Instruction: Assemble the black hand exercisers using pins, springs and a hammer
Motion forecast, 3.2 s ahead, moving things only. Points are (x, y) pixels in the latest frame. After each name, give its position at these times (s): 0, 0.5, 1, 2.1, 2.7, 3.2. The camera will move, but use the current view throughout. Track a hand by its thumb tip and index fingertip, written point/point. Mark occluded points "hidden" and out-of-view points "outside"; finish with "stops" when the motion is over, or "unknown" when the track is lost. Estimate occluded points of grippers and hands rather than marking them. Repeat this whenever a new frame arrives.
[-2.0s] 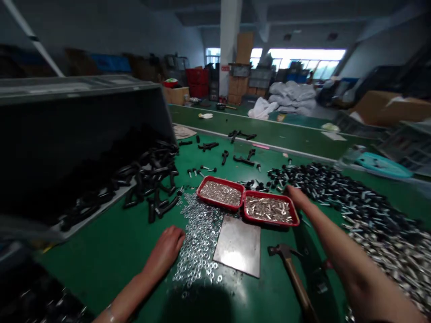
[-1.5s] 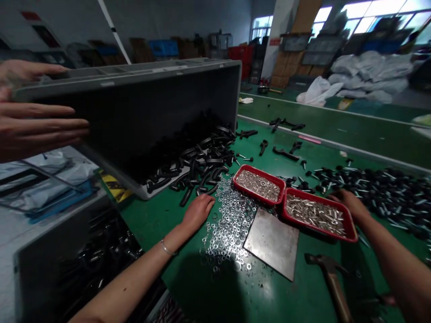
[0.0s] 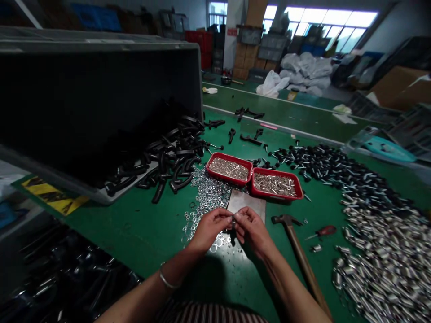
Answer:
black T-shaped exerciser handle: hidden hidden hidden (227, 232) (196, 215) (198, 217)
steel coil spring: (234, 220) (232, 233) (236, 224) (246, 219) (191, 195) (190, 195)
left hand: (233, 218)/(232, 216) (229, 234)/(231, 231) (214, 222)/(218, 215) (233, 220)/(231, 215) (201, 202)/(203, 205) (198, 195)/(201, 203)
right hand: (237, 214)/(239, 216) (236, 230)/(232, 231) (236, 229)/(237, 219) (245, 221)/(245, 216) (222, 198)/(221, 201) (237, 213)/(232, 213)

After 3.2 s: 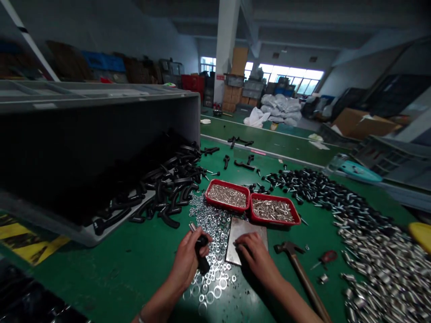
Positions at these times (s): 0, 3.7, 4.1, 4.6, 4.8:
claw hammer with wooden handle: (303, 276) (257, 172) (275, 166) (277, 189) (327, 223)
black T-shaped exerciser handle: (201, 254) (199, 232) (198, 233) (199, 243) (198, 245)
steel coil spring: (192, 228) (200, 219) (200, 218) (202, 218) (199, 219)
left hand: (201, 229)/(204, 236) (205, 219)/(206, 231) (205, 218)/(204, 230) (205, 219)/(206, 229) (203, 222)/(203, 228)
right hand: (240, 245)/(235, 245) (264, 179)/(256, 172) (277, 172)/(275, 166) (289, 197)/(281, 188) (333, 253)/(331, 236)

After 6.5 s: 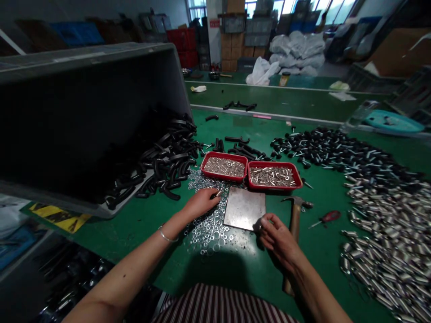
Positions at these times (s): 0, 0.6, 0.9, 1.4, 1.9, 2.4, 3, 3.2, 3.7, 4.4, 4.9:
black T-shaped exerciser handle: (210, 198) (207, 203) (199, 205) (203, 224) (234, 236) (246, 230) (241, 215) (249, 220) (241, 234) (241, 223) (243, 227)
steel coil spring: (218, 193) (203, 183) (191, 188) (199, 207) (226, 212) (238, 208) (234, 194) (240, 196) (234, 206) (242, 211) (238, 205)
steel coil spring: (258, 226) (274, 207) (274, 199) stops
black-knobbed adjusting screw: (307, 183) (307, 183) (307, 183) (307, 183) (307, 183) (307, 183) (314, 186) (271, 205) (254, 225) (252, 225) (251, 222)
left hand: (222, 197)/(218, 200) (212, 185)/(213, 190) (201, 188)/(203, 193) (207, 206)/(212, 211) (236, 215)/(238, 218) (250, 213)/(251, 214) (244, 195)/(242, 200) (249, 198)/(248, 203) (243, 208)/(245, 213) (249, 215)/(248, 218) (244, 211)/(245, 214)
right hand: (265, 220)/(265, 223) (273, 211)/(274, 204) (228, 231)/(226, 234) (227, 236)/(226, 237) (242, 230)/(242, 228) (258, 231)/(251, 217) (308, 182)/(307, 178) (284, 205)/(284, 196) (259, 232)/(254, 224) (257, 221)/(247, 244) (249, 230)/(248, 237)

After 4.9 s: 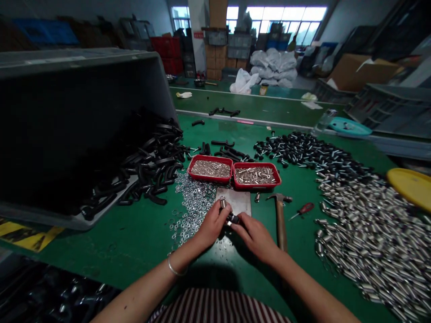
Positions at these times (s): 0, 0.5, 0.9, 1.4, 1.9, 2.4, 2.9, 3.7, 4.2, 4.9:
claw hammer with wooden handle: (281, 226) (281, 226) (281, 226) (283, 236) (291, 241) (287, 244) (272, 211) (281, 227) stops
black T-shaped exerciser handle: (228, 224) (234, 225) (231, 210) (232, 206) (232, 206) (233, 208) (231, 206) (228, 207) (244, 196) (242, 234)
black hooked exerciser handle: hidden hidden hidden hidden hidden hidden (198, 151) (198, 151) (201, 150) (223, 223)
steel coil spring: (223, 204) (227, 208) (241, 201) (242, 202) (242, 202) (242, 202) (242, 202) (241, 206) (260, 198) (246, 206)
left hand: (228, 209)/(230, 211) (232, 211)/(235, 212) (245, 205)/(242, 201) (244, 175)/(244, 177) (245, 174)/(249, 173) (237, 197)/(236, 199) (238, 216)/(239, 189) (196, 149)/(201, 149) (199, 146)/(199, 143) (230, 207)/(230, 215)
right hand: (233, 226)/(233, 234) (238, 226)/(237, 221) (265, 225)/(262, 221) (279, 226)/(282, 214) (289, 233)/(281, 229) (286, 237)/(280, 243) (271, 220)/(267, 212) (246, 208)/(240, 203) (257, 197)/(257, 194) (244, 211)/(246, 214)

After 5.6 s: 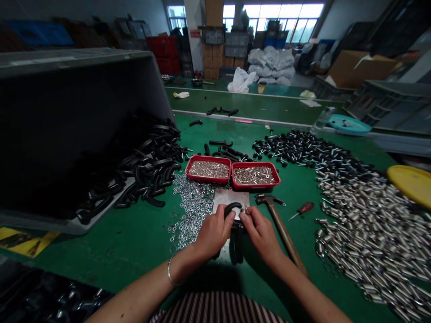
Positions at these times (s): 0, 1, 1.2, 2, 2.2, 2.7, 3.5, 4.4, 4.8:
claw hammer with wooden handle: (282, 229) (282, 229) (282, 229) (282, 229) (282, 229) (282, 229) (266, 211) (268, 231) (268, 231)
red-handled awl: (305, 208) (305, 208) (305, 208) (305, 208) (305, 208) (305, 208) (305, 208) (294, 188) (246, 189)
black T-shaped exerciser handle: (239, 239) (228, 218) (228, 218) (228, 218) (228, 217) (229, 217) (232, 216) (226, 216) (223, 216)
black hooked exerciser handle: (230, 214) (223, 206) (223, 206) (228, 205) (230, 203) (231, 202) (231, 201) (238, 216) (237, 218)
steel coil spring: (243, 210) (237, 205) (237, 205) (237, 205) (237, 205) (237, 205) (238, 206) (229, 201) (229, 200)
left hand: (233, 213)/(231, 214) (239, 173)/(238, 176) (241, 172)/(241, 176) (228, 199)/(226, 200) (231, 203)/(228, 205) (231, 203)/(227, 205) (231, 220)/(235, 208) (230, 214)/(230, 201) (229, 216)/(227, 205)
right hand: (242, 215)/(243, 220) (247, 173)/(249, 176) (246, 172)/(246, 174) (248, 196)/(248, 198) (244, 197)/(244, 201) (246, 201)/(247, 199) (265, 220)/(260, 209) (287, 192)/(289, 193) (240, 192)/(243, 192)

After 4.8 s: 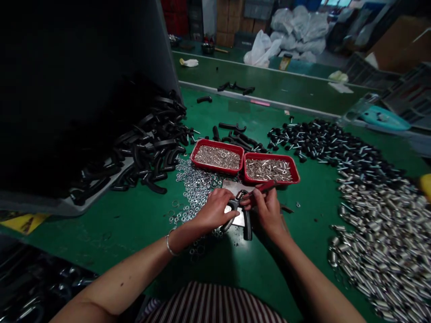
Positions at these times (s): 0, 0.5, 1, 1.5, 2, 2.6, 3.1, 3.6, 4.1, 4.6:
claw hammer with wooden handle: (291, 244) (291, 244) (291, 244) (291, 244) (291, 244) (291, 244) (291, 244) (291, 244) (295, 242) (282, 226)
red-handled awl: (263, 188) (262, 190) (295, 182) hidden hidden hidden (293, 209) stops
left hand: (238, 213)/(236, 201) (238, 213)/(236, 200) (238, 209)/(236, 195) (206, 150)/(206, 151) (207, 152)/(209, 152) (240, 201)/(237, 201) (232, 191)/(234, 186) (209, 153)/(208, 154) (206, 150)/(208, 148) (223, 170)/(224, 169)
right hand: (256, 190)/(258, 189) (252, 194)/(256, 193) (286, 192)/(283, 189) (262, 177)/(260, 179) (228, 159)/(229, 160) (264, 207)/(267, 206) (246, 205)/(244, 207) (256, 212)/(255, 206) (289, 244)/(284, 244) (272, 231)/(269, 227)

